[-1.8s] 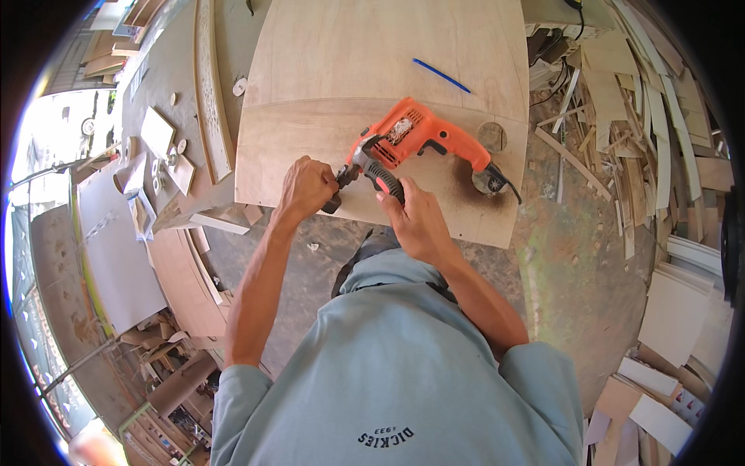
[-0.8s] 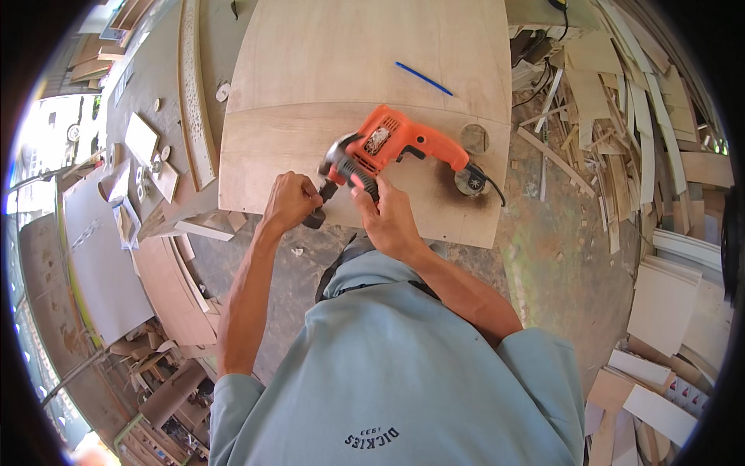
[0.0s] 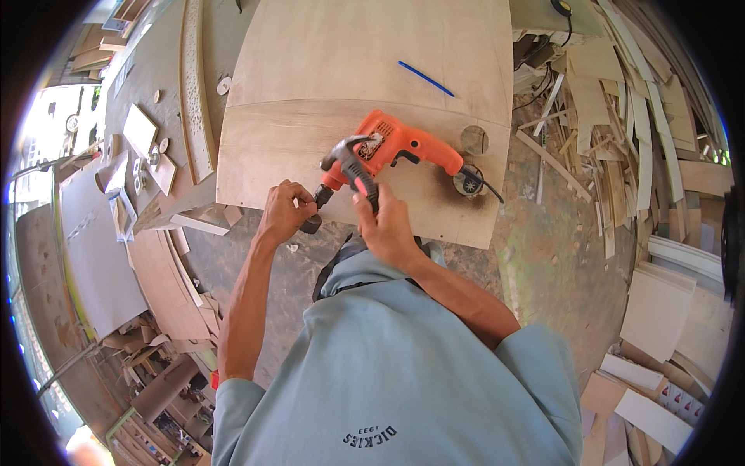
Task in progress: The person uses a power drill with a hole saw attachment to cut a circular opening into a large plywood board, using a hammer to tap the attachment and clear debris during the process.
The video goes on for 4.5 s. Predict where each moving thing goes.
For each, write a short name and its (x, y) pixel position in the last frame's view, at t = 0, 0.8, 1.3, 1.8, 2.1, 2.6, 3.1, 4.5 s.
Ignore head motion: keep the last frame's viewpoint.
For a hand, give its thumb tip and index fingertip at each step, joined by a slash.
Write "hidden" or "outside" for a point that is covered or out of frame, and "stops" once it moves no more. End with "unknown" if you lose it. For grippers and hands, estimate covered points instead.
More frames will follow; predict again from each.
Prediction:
orange power drill with hole saw: (384, 140) (384, 140) (384, 140) (368, 143) (372, 140) (378, 138) (380, 139) (362, 149)
claw hammer with black and orange grip: (357, 174) (362, 88) (355, 82) (360, 89) stops
thin metal nail: (313, 204) (310, 211) (310, 206) (309, 205) (308, 205) (306, 204) (312, 168) (259, 238)
left hand: (310, 209)/(308, 203) (310, 212)/(306, 211) (308, 204)/(307, 203) (309, 203)/(308, 201) (310, 201)/(309, 199) (306, 199)/(307, 196) (310, 150)/(307, 150) (242, 230)/(246, 230)
right hand: (348, 204)/(358, 199) (357, 103)/(376, 111) (356, 89)/(370, 83) (337, 187)/(330, 170) (340, 189)/(333, 172) (337, 191)/(333, 175) (339, 191)/(336, 177) (325, 201)/(322, 189)

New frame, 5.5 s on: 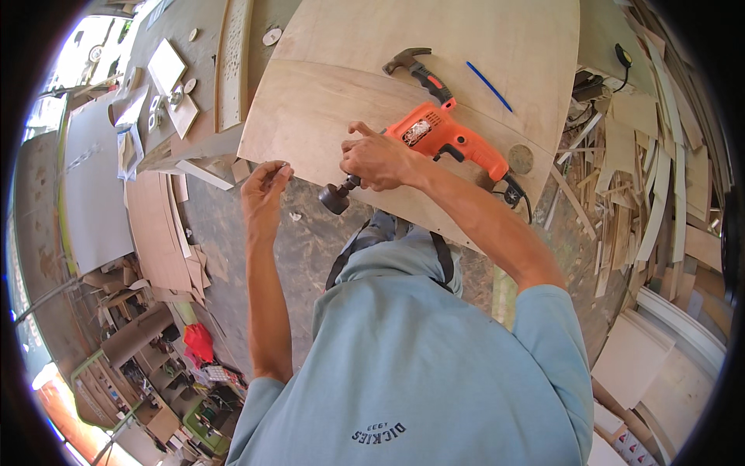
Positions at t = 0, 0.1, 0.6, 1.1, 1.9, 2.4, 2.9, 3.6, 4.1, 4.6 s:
claw hammer with black and orange grip: (426, 78) (426, 78) (426, 78) (426, 78) (423, 76) (438, 67) (385, 168) (391, 162) (387, 166) (383, 173)
thin metal nail: (291, 177) (306, 174) (327, 169) (332, 173) (336, 178) (336, 183) (339, 178) (345, 193) (346, 197) (346, 199)
left hand: (286, 168)/(286, 165) (300, 159)/(299, 157) (327, 153)/(326, 151) (337, 158)/(337, 156) (339, 170)/(339, 168) (337, 177)/(338, 172) (339, 174)/(338, 170) (344, 188)/(342, 185) (344, 194)/(342, 190) (345, 195)/(342, 192)
right hand: (369, 182)/(363, 173) (366, 182)/(364, 175) (366, 176)/(362, 171) (364, 176)/(359, 162) (421, 77)/(429, 76) (416, 75)/(438, 78) (377, 169)/(389, 152) (378, 173)/(392, 160) (378, 181)/(390, 165) (376, 187)/(384, 172)

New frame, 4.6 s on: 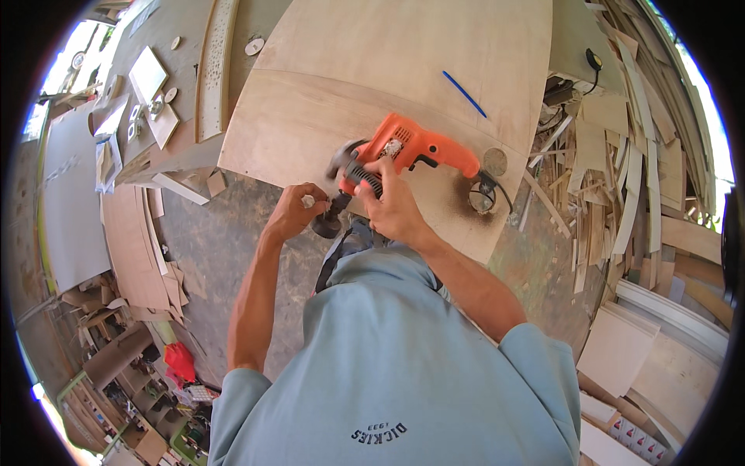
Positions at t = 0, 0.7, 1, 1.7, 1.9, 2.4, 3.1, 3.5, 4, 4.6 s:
claw hammer with black and orange grip: (365, 178) (411, 100) (418, 102) (401, 73) (394, 78) stops
thin metal nail: (327, 206) (326, 191) (325, 184) (261, 227) (303, 266) (343, 260) (330, 285) (326, 280) (308, 277) (275, 193)
left hand: (327, 202)/(323, 199) (324, 193)/(324, 190) (327, 184)/(323, 183) (245, 215)/(242, 209) (293, 259)/(290, 252) (336, 254)/(339, 248) (317, 281)/(316, 275) (314, 278)/(311, 273) (295, 273)/(290, 269) (275, 197)/(267, 182)
right hand: (358, 193)/(366, 178) (400, 110)/(415, 94) (408, 107)/(425, 93) (396, 74)/(404, 67) (359, 124)/(354, 103) (344, 204)/(336, 194) (334, 203)/(331, 194) (332, 200)/(323, 187) (342, 186)/(331, 174) (328, 190)/(316, 171)

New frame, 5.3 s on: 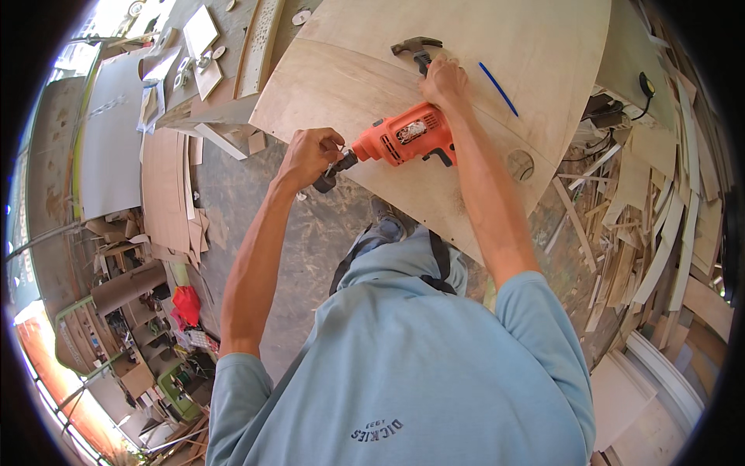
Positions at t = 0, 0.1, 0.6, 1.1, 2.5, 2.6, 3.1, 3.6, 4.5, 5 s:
orange power drill with hole saw: (417, 130) (417, 130) (417, 130) (417, 130) (419, 131) (419, 130) (416, 135) (415, 133) (408, 138) (405, 141)
claw hammer with black and orange grip: (427, 66) (426, 66) (432, 75) (404, 137) (384, 153) (382, 152) (402, 134) (396, 141) (397, 121) (379, 95)
thin metal nail: (341, 153) (340, 155) (343, 155) (340, 162) (336, 170) (335, 170) (336, 177) (334, 178) (330, 176) hidden
left hand: (337, 155)/(340, 145) (337, 155)/(338, 146) (340, 158)/(341, 149) (341, 166)/(341, 157) (339, 174)/(335, 171) (338, 174)/(334, 172) (336, 180)/(333, 180) (334, 181)/(330, 179) (330, 179)/(324, 177) (333, 172)/(327, 170)
right hand: (418, 75)/(436, 68) (415, 72)/(432, 73) (417, 85)/(428, 90) (393, 153)/(405, 147) (378, 164)/(391, 156) (380, 162)/(391, 157) (390, 150)/(403, 149) (383, 157)/(398, 151) (388, 131)/(401, 128) (377, 110)/(387, 97)

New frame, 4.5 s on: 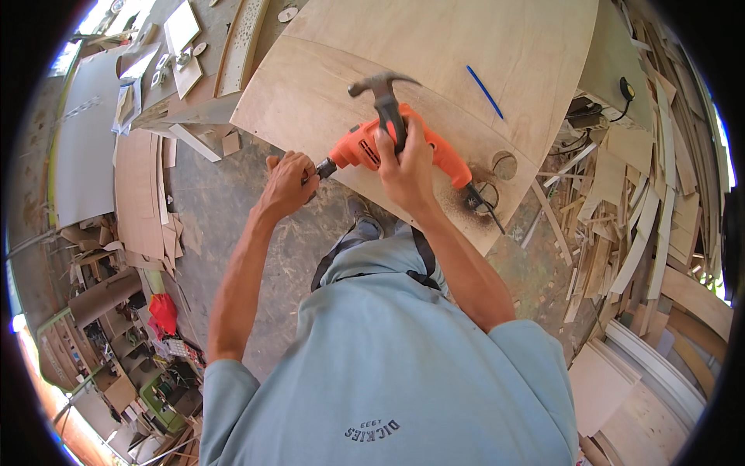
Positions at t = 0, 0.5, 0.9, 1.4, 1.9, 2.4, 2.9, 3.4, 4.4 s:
claw hammer with black and orange grip: (391, 120) (371, 94) (372, 96) (374, 101) (376, 100) (375, 100) (375, 102) (374, 102) (387, 71)
thin metal nail: (314, 176) hidden hidden hidden hidden hidden hidden hidden (242, 132)
left hand: (314, 178)/(308, 176) (317, 172)/(312, 170) (315, 164)/(310, 161) (310, 163)/(307, 161) (310, 163)/(309, 159) (305, 165)/(312, 153) (311, 167)/(308, 163) (309, 169)/(309, 165) (249, 138)/(245, 140)
right hand: (379, 130)/(391, 127) (366, 109)/(376, 96) (367, 112)/(376, 99) (368, 119)/(377, 104) (368, 118)/(377, 103) (367, 120)/(377, 104) (366, 118)/(374, 104) (366, 118)/(375, 105) (381, 72)/(393, 71)

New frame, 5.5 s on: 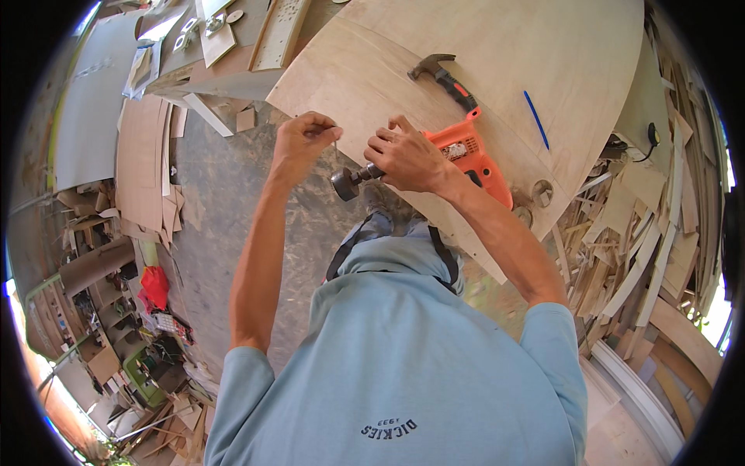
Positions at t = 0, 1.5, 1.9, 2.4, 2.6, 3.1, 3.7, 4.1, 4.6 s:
claw hammer with black and orange grip: (452, 85) (436, 156) (398, 189) (415, 174) (432, 164) (420, 155) (420, 144) stops
thin metal nail: (335, 147) (360, 169) (360, 168) (360, 168) (360, 167) (356, 163) (351, 157) (348, 154) (358, 164)
left hand: (339, 133)/(333, 132) (360, 173)/(356, 168) (359, 181)/(356, 174) (356, 171)/(354, 164) (358, 172)/(355, 166) (356, 165)/(355, 159) (353, 156)/(352, 153) (355, 145)/(354, 141) (359, 160)/(361, 155)
right hand: (380, 166)/(377, 159) (425, 158)/(427, 166) (403, 183)/(409, 186) (408, 182)/(411, 186) (420, 171)/(423, 175) (412, 165)/(419, 161) (412, 153)/(423, 143) stops

